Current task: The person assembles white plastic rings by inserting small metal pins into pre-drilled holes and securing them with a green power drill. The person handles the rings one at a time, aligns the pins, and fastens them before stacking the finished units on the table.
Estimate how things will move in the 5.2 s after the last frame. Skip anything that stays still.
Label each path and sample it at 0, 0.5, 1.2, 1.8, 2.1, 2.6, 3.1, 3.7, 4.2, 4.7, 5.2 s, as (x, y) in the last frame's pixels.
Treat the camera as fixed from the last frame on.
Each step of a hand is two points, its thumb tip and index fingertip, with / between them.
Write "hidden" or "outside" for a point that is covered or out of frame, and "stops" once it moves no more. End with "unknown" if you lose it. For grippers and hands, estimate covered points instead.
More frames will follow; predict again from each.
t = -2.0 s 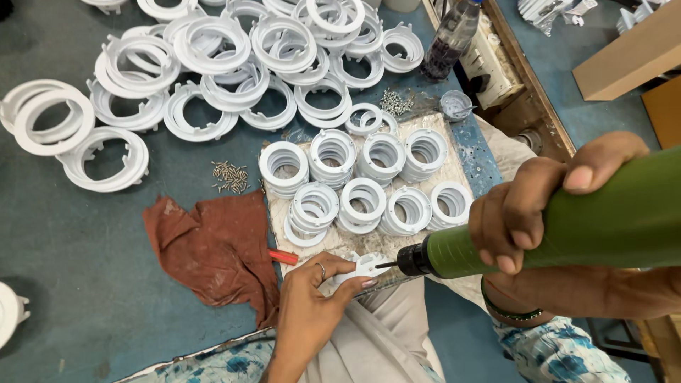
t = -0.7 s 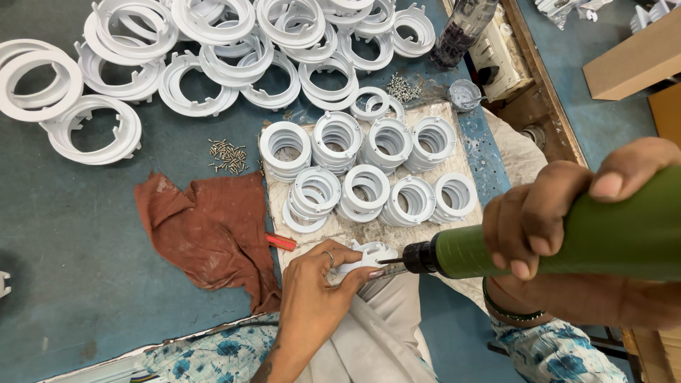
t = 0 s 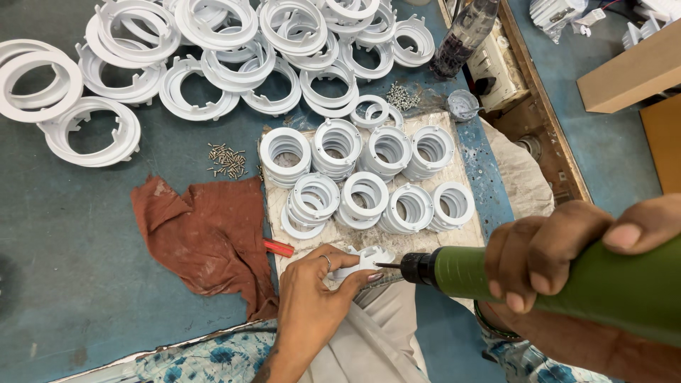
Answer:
green power drill: (569, 282) (568, 285) (580, 267) (598, 269) (592, 266) (583, 248) (574, 250) (568, 241) (563, 240) (559, 231) (542, 222)
left hand: (369, 274)/(356, 260) (367, 274)/(358, 258) (366, 270)/(354, 255) (368, 269)/(356, 257) (367, 271)/(353, 256) (351, 277)/(354, 253) (340, 288)/(355, 254) (334, 286)/(345, 252) stops
right hand: (674, 301)/(610, 235) (673, 318)/(595, 238) outside/(559, 234) outside/(564, 231) outside/(562, 232) outside/(573, 214) outside/(565, 212) outside/(552, 204) outside/(554, 205) outside/(547, 193) (669, 298)/(528, 184)

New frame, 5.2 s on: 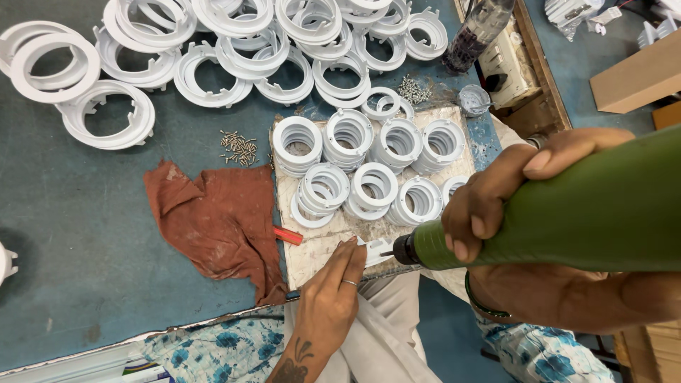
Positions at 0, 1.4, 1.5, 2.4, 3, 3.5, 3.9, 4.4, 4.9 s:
green power drill: (559, 215) (629, 193) (608, 105) stops
white plastic ring assembly: (369, 253) (358, 262) (359, 262) (360, 265) (347, 271) (342, 272) (343, 270) (347, 267) (360, 255)
left hand: (345, 277)/(358, 245) (335, 268)/(337, 245) (337, 267)/(337, 243) (337, 264)/(344, 249) (333, 265)/(318, 228) (333, 267)/(316, 230) (337, 267)/(318, 230) (335, 262)/(322, 230) (341, 262)/(348, 233)
right hand: outside/(546, 177) (651, 235)/(666, 211) (525, 239)/(550, 217) (366, 246)/(358, 224) (352, 266)/(342, 227) (346, 261)/(340, 228) (351, 258)/(344, 227) (361, 253)/(349, 226) (365, 258)/(366, 230)

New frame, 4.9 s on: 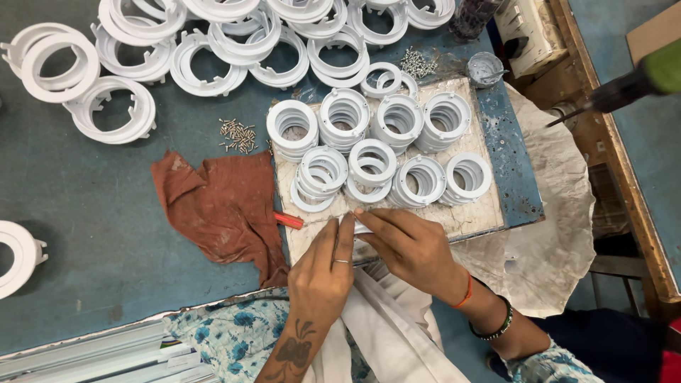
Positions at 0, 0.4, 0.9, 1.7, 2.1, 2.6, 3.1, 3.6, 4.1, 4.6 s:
green power drill: (654, 74) (654, 74) (654, 74) (654, 74) (654, 74) (654, 74) outside outside (648, 212) (662, 204)
white plastic ring assembly: (356, 236) (354, 250) (366, 263) (372, 257) (373, 250) (377, 248) (384, 243) (374, 236) (367, 231) (363, 233)
left hand: (339, 243)/(344, 214) (357, 276)/(356, 226) (365, 284)/(366, 266) (358, 268)/(363, 259) (363, 256)/(362, 258) (359, 259)/(362, 258) (360, 249)/(360, 257) (360, 238)/(362, 246) (358, 212)/(357, 238) (322, 206)/(356, 226)
right hand: (363, 239)/(360, 211) (379, 253)/(369, 235) (387, 274)/(384, 262) (395, 270)/(382, 257) (395, 266)/(381, 250) (397, 258)/(393, 233) outside outside outside/(646, 119) outside

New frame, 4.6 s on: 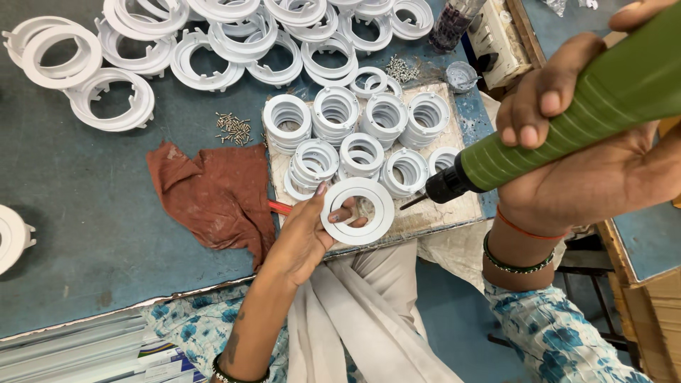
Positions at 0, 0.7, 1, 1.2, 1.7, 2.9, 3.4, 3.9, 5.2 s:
green power drill: (580, 115) (599, 118) (628, 108) (637, 121) (634, 149) (639, 16) (639, 16) (639, 16) outside
white plastic ring assembly: (358, 211) (345, 215) (324, 223) (320, 227) (318, 214) (351, 221) (353, 218) (363, 216) (383, 218)
left hand: (320, 186)/(351, 205) (306, 199)/(328, 197) (292, 214)/(307, 207) (291, 219)/(305, 210) (290, 222)/(300, 206) (312, 235)/(331, 222) (319, 227)/(328, 206) (364, 232)/(355, 201) (379, 227)/(377, 211)
right hand: outside/(596, 61) outside/(590, 84) outside/(583, 93) outside/(598, 100) outside/(636, 103) (373, 229)/(376, 193) (374, 222)/(373, 193) (381, 228)/(377, 196) outside

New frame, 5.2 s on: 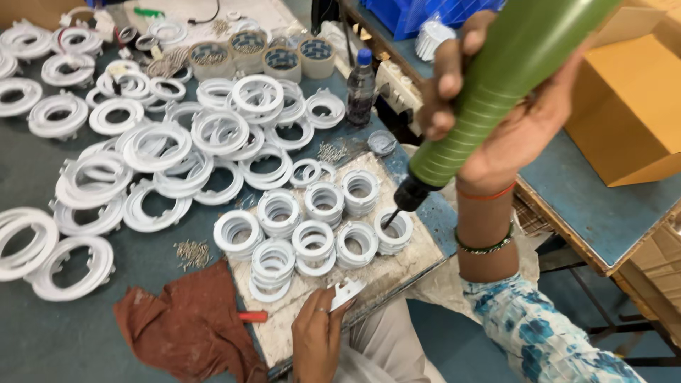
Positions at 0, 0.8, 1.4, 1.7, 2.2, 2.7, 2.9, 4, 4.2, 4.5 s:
green power drill: (498, 83) (451, 230) (437, 232) (440, 240) (435, 224) (430, 219) (428, 219) (419, 219) (416, 222) (413, 216)
right hand: (589, 35)/(477, 43) (575, 237)/(453, 203) (563, 243)/(447, 208) (555, 245)/(437, 214) (564, 223)/(423, 196) (544, 224)/(423, 205) (542, 227)/(425, 207) (528, 256)/(416, 201) (514, 262)/(408, 200) (493, 243)/(403, 206)

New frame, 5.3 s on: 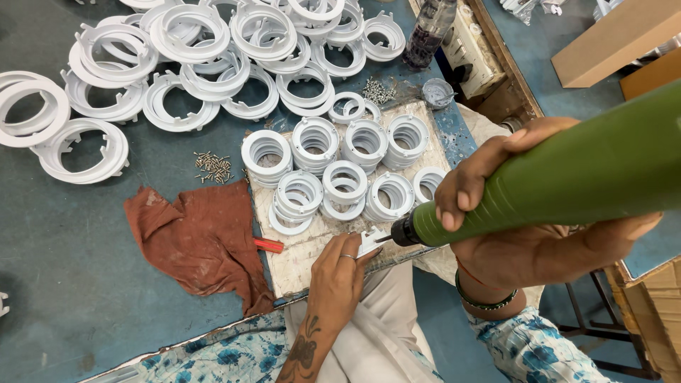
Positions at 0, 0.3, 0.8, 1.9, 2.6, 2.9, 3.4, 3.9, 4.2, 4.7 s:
green power drill: (555, 179) (553, 180) (553, 187) (549, 185) (555, 171) (560, 157) (525, 96) stops
white plastic ring assembly: (367, 243) (367, 243) (368, 244) (367, 244) (364, 243) (349, 253) (327, 271) stops
left hand: (357, 259)/(357, 235) (357, 260)/(357, 236) (358, 260)/(357, 237) (358, 260)/(357, 236) (362, 254)/(358, 238) (332, 247)/(346, 250) (295, 268)/(306, 253) (291, 263)/(314, 257) (290, 260)/(315, 251) (292, 254)/(316, 255)
right hand: (679, 226)/(514, 161) (679, 227)/(514, 161) outside/(525, 164) (660, 243)/(519, 158) outside/(530, 159) (619, 204)/(580, 158) (331, 309)/(322, 282) (332, 302)/(319, 287) (329, 309)/(321, 287) (328, 302)/(320, 284)

